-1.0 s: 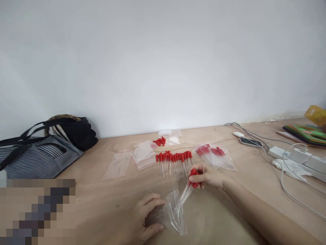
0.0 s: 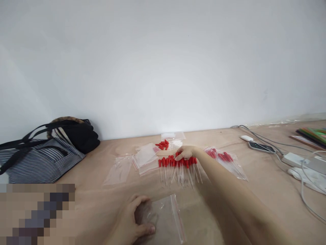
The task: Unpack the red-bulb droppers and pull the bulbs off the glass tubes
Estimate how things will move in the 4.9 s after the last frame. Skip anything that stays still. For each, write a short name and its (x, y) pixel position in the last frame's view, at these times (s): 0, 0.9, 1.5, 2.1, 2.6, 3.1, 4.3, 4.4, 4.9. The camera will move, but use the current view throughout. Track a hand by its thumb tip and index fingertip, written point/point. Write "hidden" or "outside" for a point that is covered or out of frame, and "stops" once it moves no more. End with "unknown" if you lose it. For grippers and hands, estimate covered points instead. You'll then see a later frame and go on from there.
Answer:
clear zip bag: (161, 220) (120, 167) (120, 171) stops
clear zip bag: (231, 165) (231, 165) (231, 165) (212, 178) (155, 228) (166, 224) (155, 238) stops
left hand: (151, 229)/(151, 203) (117, 167)/(108, 167) (155, 182)/(154, 179) (165, 185)/(166, 183) (162, 199)/(166, 196) outside/(175, 208) (175, 204)/(174, 213) (175, 204)/(175, 212) (176, 206)/(177, 214)
right hand: (175, 163)/(178, 161) (196, 154)/(195, 154) (228, 166)/(239, 163) (213, 177)/(212, 178) (178, 214)/(180, 205) (177, 215)/(177, 216) (173, 214)/(181, 224) (173, 215)/(180, 226) (176, 219)/(181, 225)

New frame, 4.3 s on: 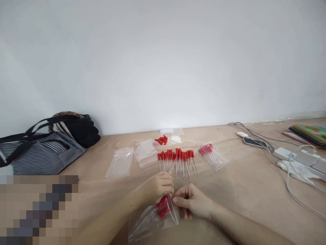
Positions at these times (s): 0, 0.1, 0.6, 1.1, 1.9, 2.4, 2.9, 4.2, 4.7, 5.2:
clear zip bag: (154, 218) (154, 218) (155, 220) (156, 221) (157, 223) (156, 224) (158, 215) (167, 199) stops
left hand: (172, 191)/(172, 199) (172, 191)/(172, 199) (173, 193)/(174, 200) (174, 192)/(172, 202) (168, 198)/(172, 198) (170, 198)/(173, 202) (174, 197)/(173, 207) (168, 218)/(165, 178) stops
right hand: (170, 200)/(177, 208) (170, 201)/(177, 210) (173, 205)/(177, 210) (170, 202)/(177, 208) (180, 204)/(173, 205) (179, 207)/(179, 208) (179, 205)/(179, 207) (177, 213)/(169, 184) (172, 216)/(168, 192) (170, 213)/(166, 188)

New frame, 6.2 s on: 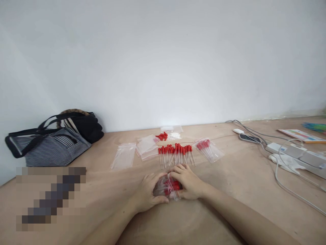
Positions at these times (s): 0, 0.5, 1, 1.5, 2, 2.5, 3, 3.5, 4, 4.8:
bunch of red-bulb droppers: (170, 184) (178, 177) (199, 155) (192, 152) stops
bunch of red-bulb droppers: hidden (166, 189) (165, 187) (165, 188) (165, 188) (165, 187) (167, 190) (170, 189) (176, 182) (193, 169)
left hand: (168, 203)/(167, 176) (168, 198)/(167, 175) (167, 199)/(166, 177) (167, 200)/(166, 178) (167, 199)/(166, 177) (167, 199)/(166, 177) (170, 203)/(168, 177) (169, 204)/(167, 177) (168, 203)/(167, 175) (164, 196)/(161, 171)
right hand: (171, 198)/(168, 183) (180, 182)/(176, 177) (198, 150)/(201, 151) (187, 148)/(188, 145) (189, 146)/(190, 143) (177, 183)/(175, 181) (173, 200)/(172, 184) (171, 201)/(170, 193) (180, 188)/(180, 188) (194, 163)/(196, 161)

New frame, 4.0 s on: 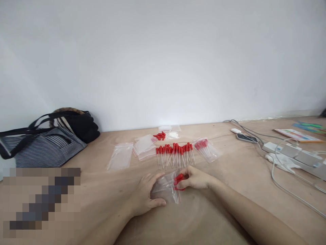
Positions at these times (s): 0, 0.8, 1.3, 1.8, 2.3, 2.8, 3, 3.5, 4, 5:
clear zip bag: (166, 189) (163, 186) (141, 205) (131, 182) (121, 161) stops
clear zip bag: (207, 150) (207, 150) (207, 150) (207, 150) (207, 150) (207, 150) (207, 147) (210, 142) hidden (168, 198)
bunch of red-bulb droppers: (173, 183) (190, 170) (189, 151) (188, 151) (187, 153) hidden hidden hidden hidden hidden
bunch of red-bulb droppers: hidden hidden hidden hidden hidden hidden (204, 149) (207, 146) (189, 151) (166, 195)
left hand: (166, 204)/(165, 176) (161, 197)/(159, 172) (147, 186)/(145, 188) unknown
right hand: (177, 189)/(178, 189) (192, 163)/(194, 162) (185, 145)/(188, 145) (181, 146)/(184, 144) (200, 140)/(202, 140) (211, 147)/(215, 149) (211, 149)/(214, 152) (216, 139)/(217, 143) (202, 149)/(202, 154) (173, 193)/(175, 184)

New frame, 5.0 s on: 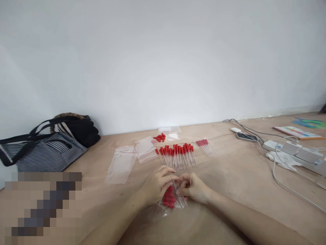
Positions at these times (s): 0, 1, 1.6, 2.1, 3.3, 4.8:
clear zip bag: (168, 200) (164, 205) (164, 204) (163, 205) (168, 199) (167, 197)
bunch of red-bulb droppers: (168, 197) (167, 204) (167, 204) (167, 206) (169, 201) (170, 195)
left hand: (171, 182)/(179, 182) (174, 185)/(179, 193) (176, 186)/(180, 193) (177, 189)/(182, 194) (173, 190)/(176, 191) (165, 204)/(171, 184)
right hand: (175, 195)/(177, 186) (185, 194)/(181, 197) (184, 195)/(183, 198) (183, 197)/(184, 201) (184, 192)/(188, 198) (177, 210)/(178, 192)

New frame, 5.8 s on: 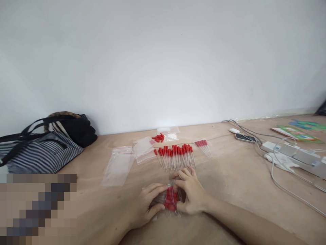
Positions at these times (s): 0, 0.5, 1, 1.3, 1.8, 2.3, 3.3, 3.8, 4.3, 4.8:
clear zip bag: (167, 200) (166, 200) (167, 200) (169, 202) (169, 200) (170, 198) (172, 198) stops
bunch of red-bulb droppers: (170, 197) (169, 197) (169, 197) (171, 198) (172, 196) (175, 194) (180, 195) (187, 187) (185, 184) (207, 174)
right hand: (175, 208)/(176, 196) (175, 206)/(176, 197) (175, 213)/(175, 198) (180, 206)/(179, 200) (175, 208)/(177, 198) (184, 198)/(183, 195) (187, 203)/(188, 200) (194, 193)/(193, 191) (190, 183)/(189, 179) (205, 163)/(208, 163)

